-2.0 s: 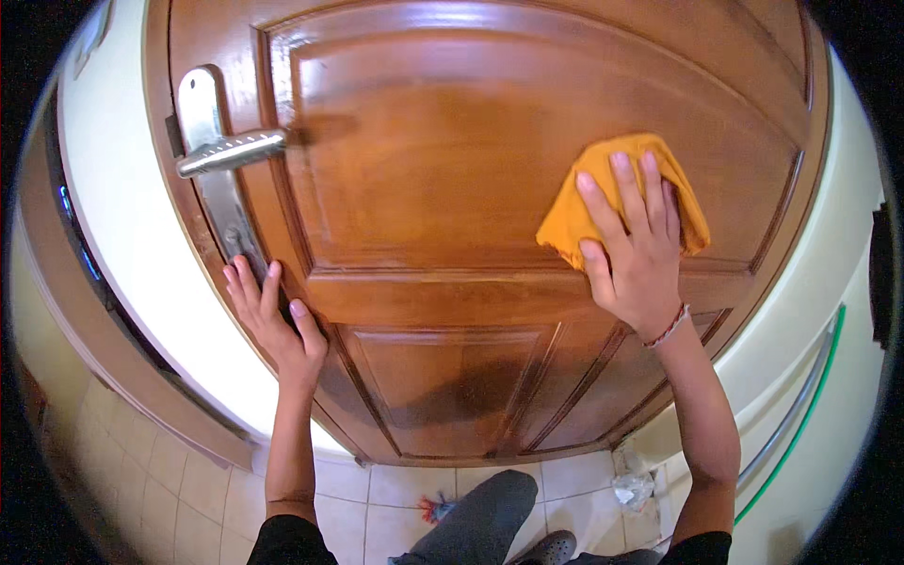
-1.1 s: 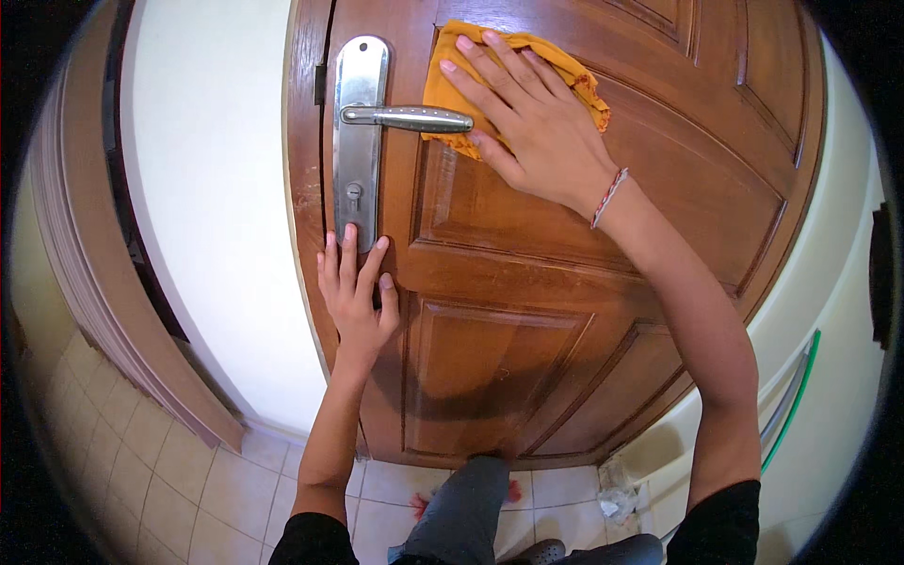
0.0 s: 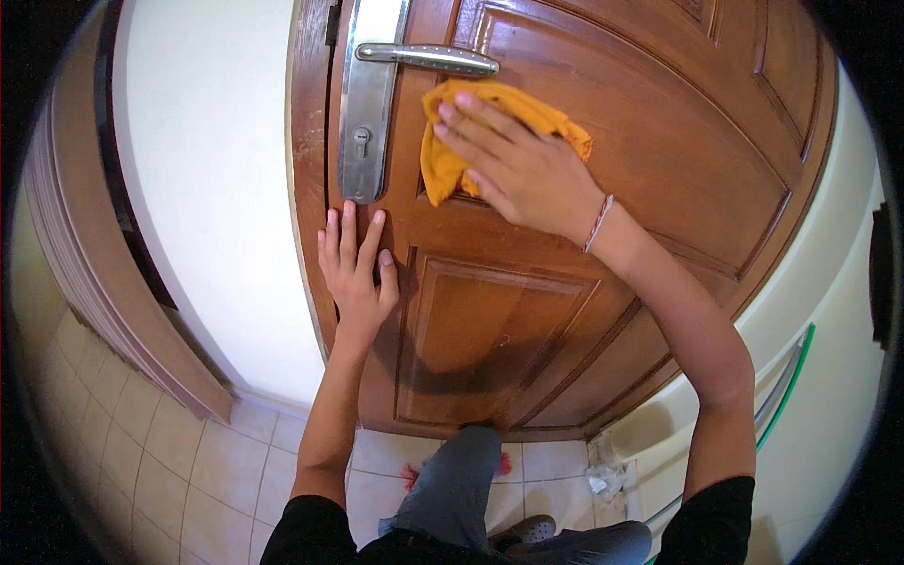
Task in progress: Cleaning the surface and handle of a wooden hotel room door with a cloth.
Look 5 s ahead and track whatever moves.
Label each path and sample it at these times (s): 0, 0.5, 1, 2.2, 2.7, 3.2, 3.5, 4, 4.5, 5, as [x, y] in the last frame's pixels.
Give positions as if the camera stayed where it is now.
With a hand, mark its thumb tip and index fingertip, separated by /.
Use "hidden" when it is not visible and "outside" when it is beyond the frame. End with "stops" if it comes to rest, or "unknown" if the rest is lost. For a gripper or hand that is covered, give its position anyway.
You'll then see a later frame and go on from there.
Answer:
orange cleaning cloth: [497, 138] [475, 159] [460, 213] [720, 285] [654, 262] [458, 218] [443, 204] [427, 179] [408, 137] [486, 126]
left hand: [378, 251]/[379, 213] [376, 252]/[375, 212] [372, 250]/[368, 211] [383, 288]/[358, 252] [383, 290]/[358, 254] [386, 290]/[365, 254] [387, 291]/[367, 256] stops
right hand: [470, 175]/[443, 123] [446, 196]/[436, 140] [437, 246]/[419, 197] [708, 285]/[718, 269] [640, 255]/[652, 242] [427, 243]/[413, 201] [420, 231]/[399, 179] [399, 213]/[383, 150] [369, 180]/[338, 125] [453, 174]/[414, 111]

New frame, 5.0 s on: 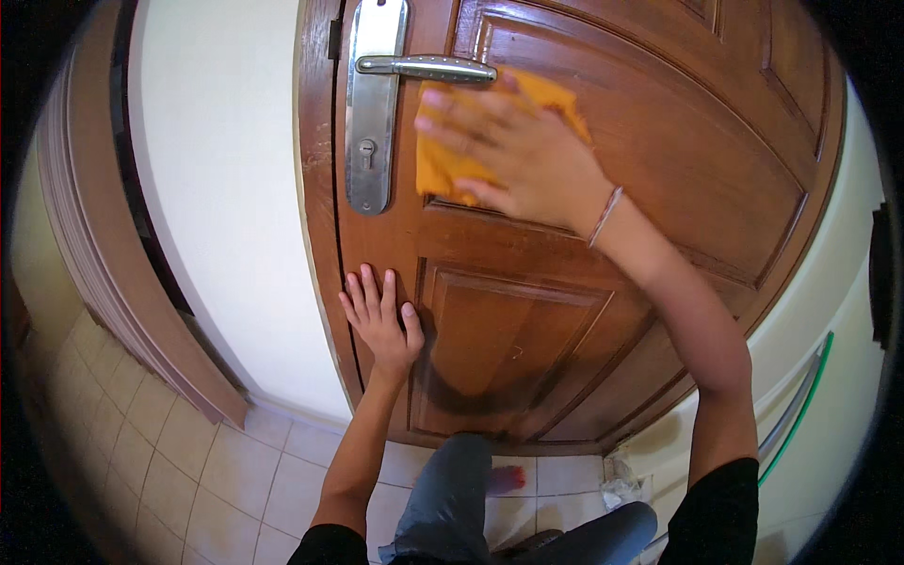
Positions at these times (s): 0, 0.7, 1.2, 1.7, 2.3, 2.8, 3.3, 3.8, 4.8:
orange cleaning cloth: [497, 134] [518, 99] [515, 133] [493, 60] [476, 38] [467, 49] [464, 48] [457, 91] [449, 109]
right hand: [465, 183]/[424, 120] [487, 134]/[461, 94] [492, 149]/[450, 104] [534, 397]/[515, 391] [549, 430]/[542, 414] [588, 397]/[609, 371] [576, 393]/[598, 367] [567, 387]/[599, 363] [565, 387]/[600, 365]

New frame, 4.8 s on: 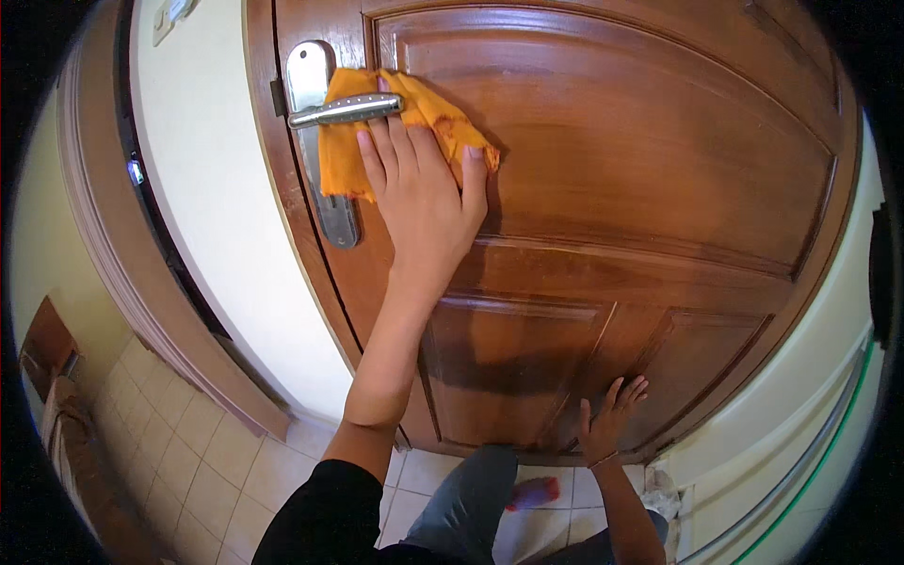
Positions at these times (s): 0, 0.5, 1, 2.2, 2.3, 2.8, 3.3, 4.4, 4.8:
orange cleaning cloth: [401, 136] [403, 130] [399, 72] [404, 118] [400, 81] [410, 214] [402, 119] [420, 72] [427, 71]
left hand: [471, 149]/[417, 128] [476, 140]/[415, 109] [473, 75]/[403, 35] [471, 132]/[414, 113] [475, 90]/[408, 63] [479, 230]/[431, 216] [488, 132]/[421, 103] [494, 87]/[417, 28] [501, 88]/[437, 41]
right hand: [586, 399]/[622, 375] [586, 402]/[619, 374] [587, 403]/[619, 375] [589, 402]/[620, 375] [587, 404]/[619, 377] [589, 400]/[619, 373] [589, 403]/[620, 376] [577, 422]/[583, 405] [560, 426]/[562, 408]

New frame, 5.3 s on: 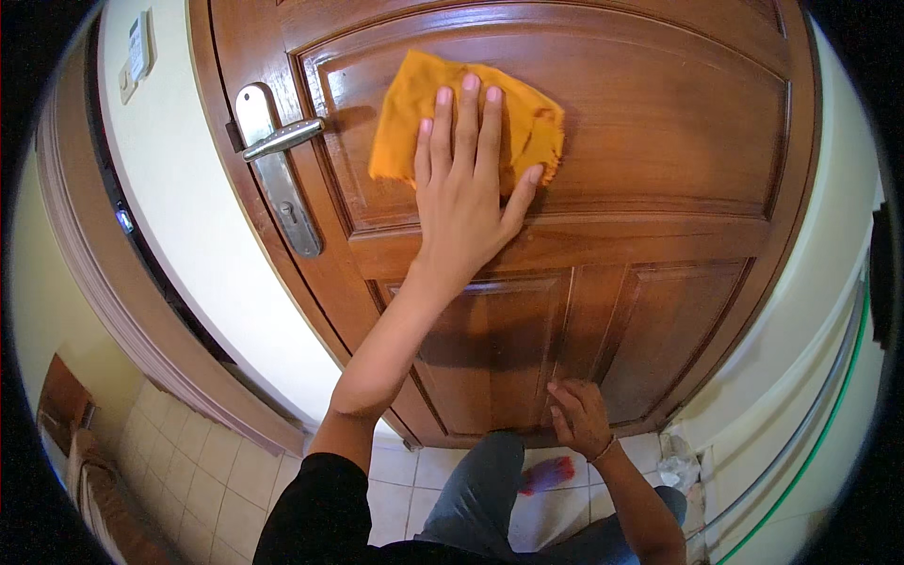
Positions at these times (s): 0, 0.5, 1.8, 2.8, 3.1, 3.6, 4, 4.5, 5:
orange cleaning cloth: [466, 124] [389, 168] [395, 114] [435, 132] [502, 99] [441, 161] [502, 137] [650, 147] [499, 107]
left hand: [532, 164]/[496, 106] [435, 179]/[392, 146] [445, 98]/[359, 41] [498, 134]/[458, 46] [563, 102]/[528, 10] [493, 174]/[466, 85] [558, 157]/[543, 64] [691, 184]/[705, 106] [544, 116]/[517, 23]
right hand: [556, 407]/[553, 387] [555, 404]/[554, 381] [548, 404]/[546, 381] [577, 387]/[579, 361] [581, 391]/[585, 364] [583, 399]/[587, 371] [576, 398]/[580, 370] [580, 394]/[584, 366] [539, 437]/[542, 429]

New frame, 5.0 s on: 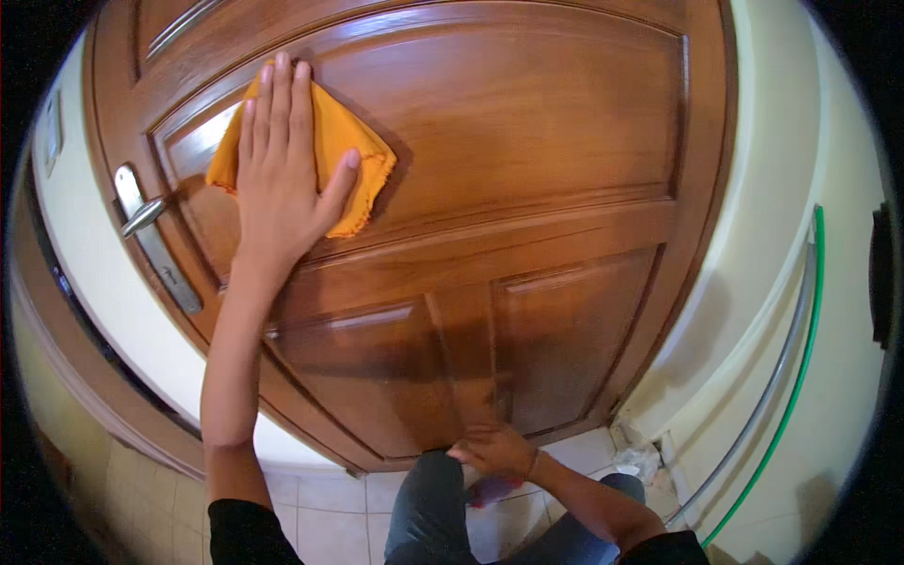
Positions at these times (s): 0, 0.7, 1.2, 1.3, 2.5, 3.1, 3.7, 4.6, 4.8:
orange cleaning cloth: [299, 153] [611, 90] [631, 113] [626, 101] [586, 87] [558, 132] [512, 139] [431, 129] [441, 99]
left hand: [355, 146]/[303, 62] [654, 105]/[654, 30] [668, 130]/[666, 61] [664, 128]/[673, 58] [627, 117]/[638, 41] [595, 161]/[612, 80] [555, 161]/[565, 72] [491, 123]/[454, 29] [516, 117]/[481, 20]
right hand: [455, 457]/[459, 449] [443, 470]/[453, 458] [445, 459]/[450, 448] [443, 461]/[449, 447] [441, 460]/[445, 445] [449, 454]/[441, 444] [443, 457]/[450, 446] [434, 461]/[442, 449] [434, 461]/[446, 452]

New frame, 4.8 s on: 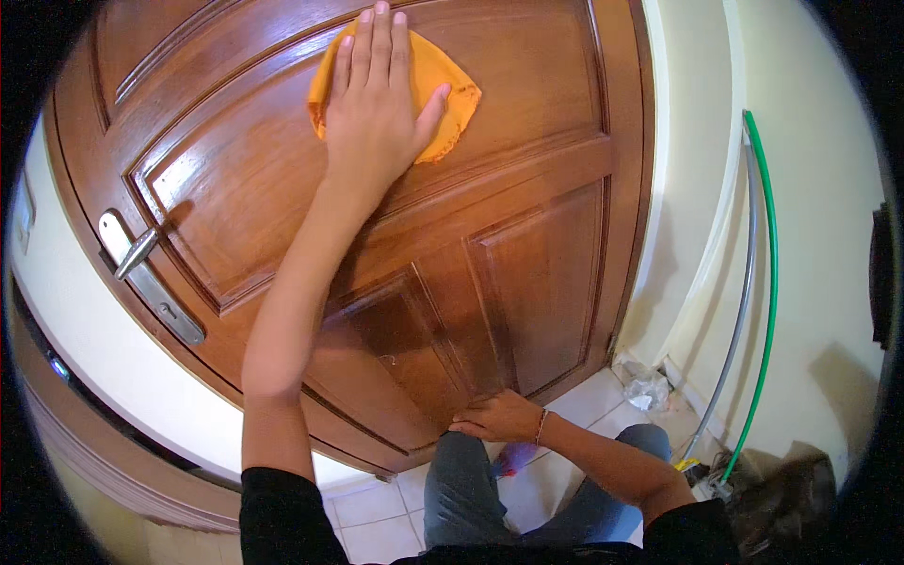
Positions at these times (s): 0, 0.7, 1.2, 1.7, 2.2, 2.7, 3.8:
orange cleaning cloth: [391, 90] [513, 104] [554, 61] [537, 62] [456, 114] [359, 118] [228, 176]
left hand: [456, 93]/[415, 19] [559, 117]/[543, 50] [594, 67]/[572, 9] [579, 73]/[564, 10] [495, 118]/[485, 45] [409, 111]/[377, 35] [271, 147]/[206, 100]
right hand: [456, 431]/[465, 421] [446, 446]/[445, 429] [464, 430]/[465, 413] [476, 428]/[477, 421] [469, 440]/[471, 427] stops

